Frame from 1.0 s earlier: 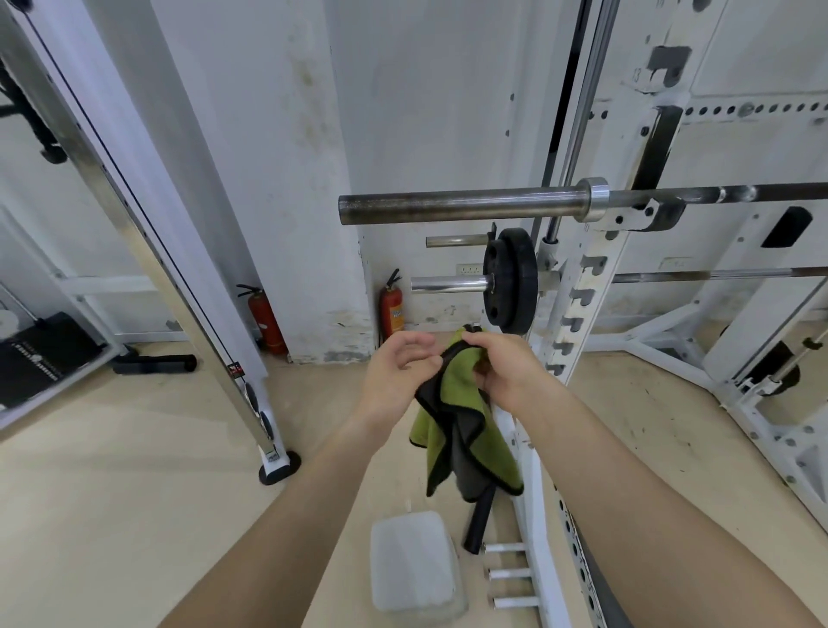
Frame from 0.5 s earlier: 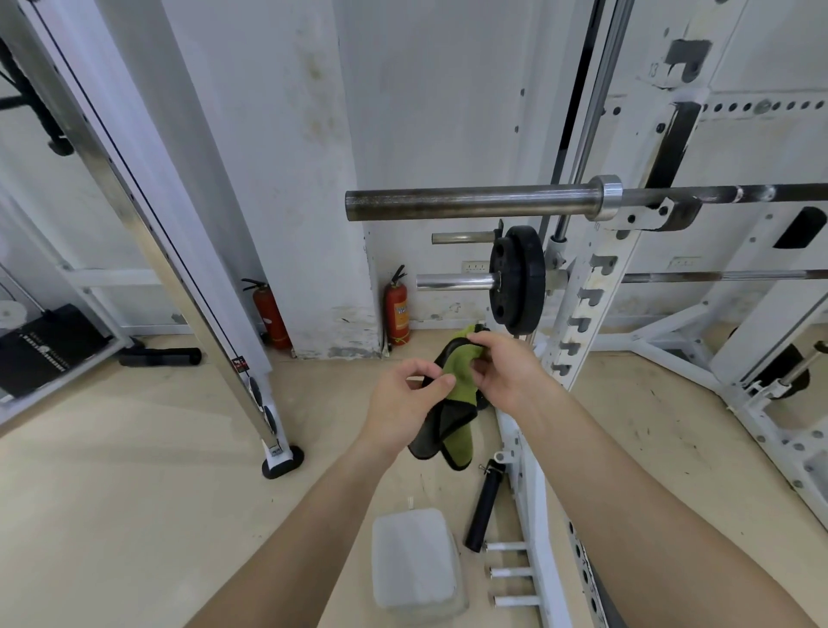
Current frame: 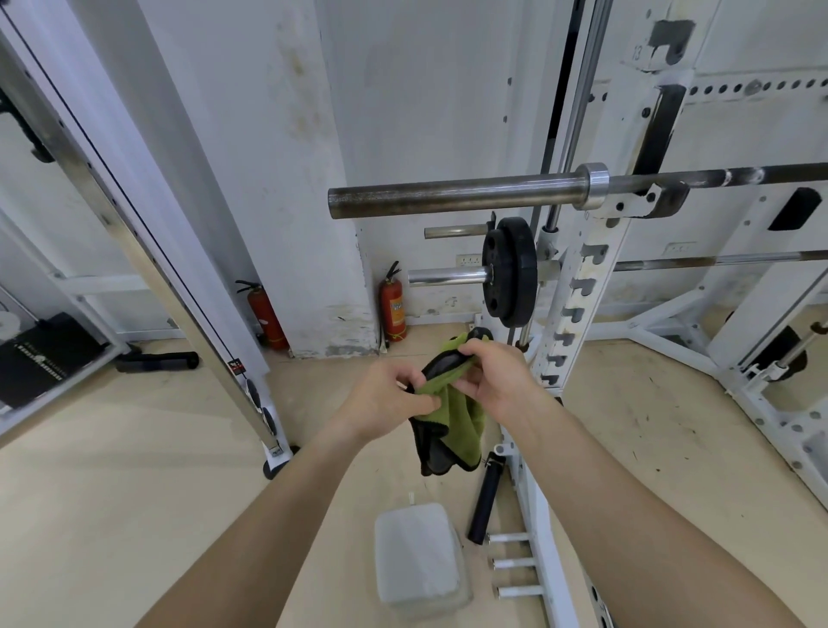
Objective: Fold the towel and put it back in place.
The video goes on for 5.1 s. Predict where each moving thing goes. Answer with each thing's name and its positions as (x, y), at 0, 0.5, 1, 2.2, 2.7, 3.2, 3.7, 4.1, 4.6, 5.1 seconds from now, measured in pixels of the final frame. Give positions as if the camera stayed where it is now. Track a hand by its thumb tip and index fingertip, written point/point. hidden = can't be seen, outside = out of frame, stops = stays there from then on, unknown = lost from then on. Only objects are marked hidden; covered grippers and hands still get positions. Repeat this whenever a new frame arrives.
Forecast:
green towel with black trim: (448, 408) (442, 410) (415, 443) (372, 434) (394, 441) (397, 457) (414, 553) (415, 550) (405, 539) (407, 532)
left hand: (439, 398)/(424, 397) (435, 411)/(418, 399) (439, 389)/(428, 383) (316, 387)/(314, 380) (327, 402)/(325, 389) (342, 456)/(347, 455) (377, 583)/(382, 581) (384, 543)/(362, 550) (394, 537)/(387, 540) (389, 539)/(398, 542)
right hand: (457, 352)/(458, 344) (458, 354)/(456, 352) (451, 403)/(456, 405) (486, 421)/(485, 418) (480, 425)/(481, 411) (443, 446)/(443, 444) (458, 567)/(460, 564) (435, 527)/(452, 521) (416, 533)/(417, 527) (394, 533)/(395, 534)

